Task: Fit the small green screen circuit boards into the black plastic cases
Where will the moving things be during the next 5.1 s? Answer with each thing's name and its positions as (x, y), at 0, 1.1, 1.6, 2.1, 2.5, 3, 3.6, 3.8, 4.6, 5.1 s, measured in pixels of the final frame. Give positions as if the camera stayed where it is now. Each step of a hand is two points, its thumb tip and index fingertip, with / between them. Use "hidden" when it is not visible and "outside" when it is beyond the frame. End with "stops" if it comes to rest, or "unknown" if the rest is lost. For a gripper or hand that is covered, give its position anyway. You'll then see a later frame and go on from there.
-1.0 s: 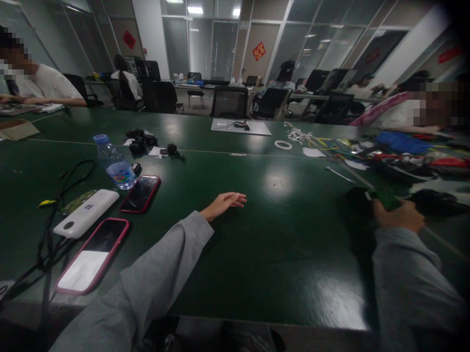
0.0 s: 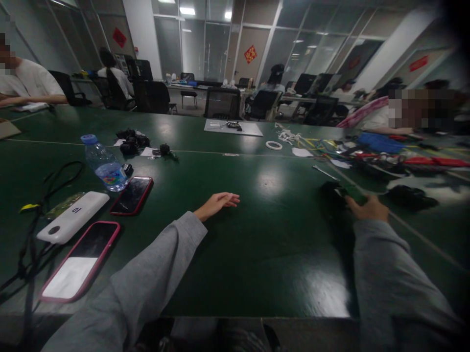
green circuit board with small screen: hidden (343, 182) (311, 182) (276, 183) (247, 183) (220, 195) stops
black plastic case: (334, 193) (334, 193) (334, 193) (287, 189) (248, 186) (221, 196) stops
left hand: (234, 194)/(240, 197) (233, 194)/(239, 197) (233, 196)/(239, 197) (233, 196)/(239, 197) (211, 186)/(213, 181) (210, 200)/(210, 186) stops

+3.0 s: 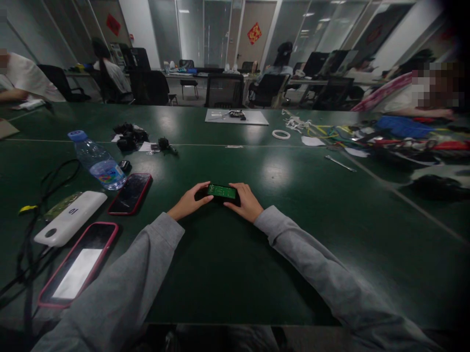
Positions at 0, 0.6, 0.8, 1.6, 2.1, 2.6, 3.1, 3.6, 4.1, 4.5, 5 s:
right hand: (226, 204)/(229, 185) (227, 204)/(226, 189) (227, 206)/(226, 188) (233, 195)/(231, 185) (233, 195)/(229, 188) (233, 195)/(229, 188) (231, 197)/(229, 188) (231, 199)/(230, 187) (231, 199)/(230, 184) (231, 200)/(232, 185) (235, 203)/(229, 190)

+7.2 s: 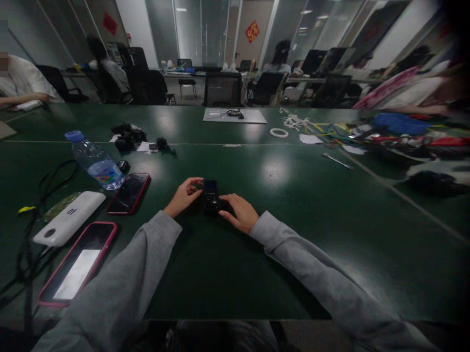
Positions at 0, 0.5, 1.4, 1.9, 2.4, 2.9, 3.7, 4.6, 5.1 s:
right hand: (220, 213)/(219, 199) (218, 218)/(220, 192) (218, 215)/(216, 196) (219, 215)/(218, 200) (217, 213)/(219, 194) (208, 214)/(210, 198) stops

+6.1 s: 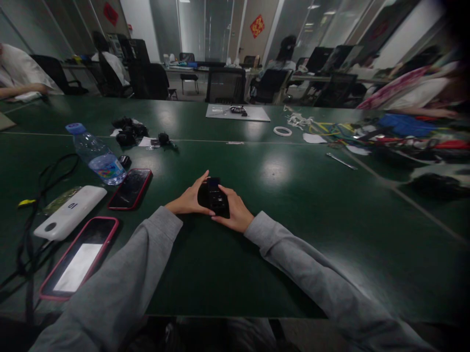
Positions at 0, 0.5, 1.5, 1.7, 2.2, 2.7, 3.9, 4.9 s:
black plastic case: (214, 197) (215, 196) (196, 174) (189, 170) (182, 165) (230, 198) (244, 194) (244, 194)
left hand: (210, 215)/(209, 171) (213, 212)/(211, 172) (196, 177)/(192, 164) (185, 169)/(190, 165) (164, 164)/(192, 166) (212, 198)/(226, 184) (202, 183)/(202, 173) (237, 188)/(241, 192)
right hand: (213, 220)/(219, 186) (214, 220)/(223, 182) (218, 209)/(230, 180) (219, 208)/(231, 180) (224, 202)/(232, 180) (238, 192)/(233, 186) (260, 176)/(259, 170) (241, 179)/(239, 161)

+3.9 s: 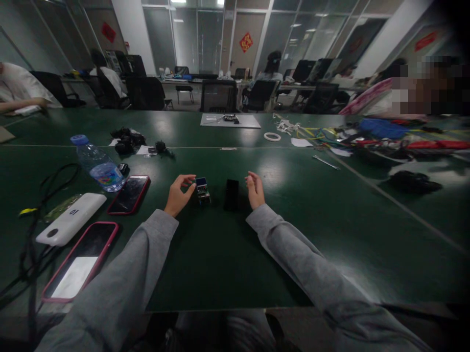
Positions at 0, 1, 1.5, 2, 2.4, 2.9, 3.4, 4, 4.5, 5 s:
left hand: (196, 186)/(197, 177) (226, 188)/(230, 192) (225, 188)/(231, 191) (231, 194)/(233, 195) (235, 199)/(231, 195) (215, 181)/(215, 184) (207, 177)/(206, 184) (232, 202)/(227, 198) (227, 194)/(227, 196) (226, 194)/(226, 190)
right hand: (249, 178)/(248, 173) (229, 181)/(227, 165) (225, 183)/(219, 174) (223, 186)/(217, 178) (219, 189)/(217, 180) (215, 195)/(220, 177) (221, 189)/(229, 174) (223, 191)/(234, 171) (222, 190)/(233, 171) (220, 189)/(230, 172)

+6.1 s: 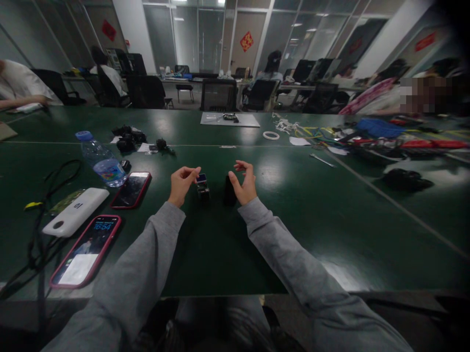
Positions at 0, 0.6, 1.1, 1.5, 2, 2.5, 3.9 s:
black plastic case: (231, 191) (231, 191) (231, 188) (229, 184) (228, 183) (226, 182) (222, 182)
left hand: (198, 168)/(197, 173) (198, 175)/(199, 167) (197, 176)/(200, 171) (199, 178)/(200, 172) (201, 179)/(202, 172) (203, 181)/(202, 173) (205, 183)/(204, 176)
right hand: (230, 174)/(238, 163) (225, 187)/(234, 176) (221, 197)/(232, 180) (226, 193)/(233, 179) stops

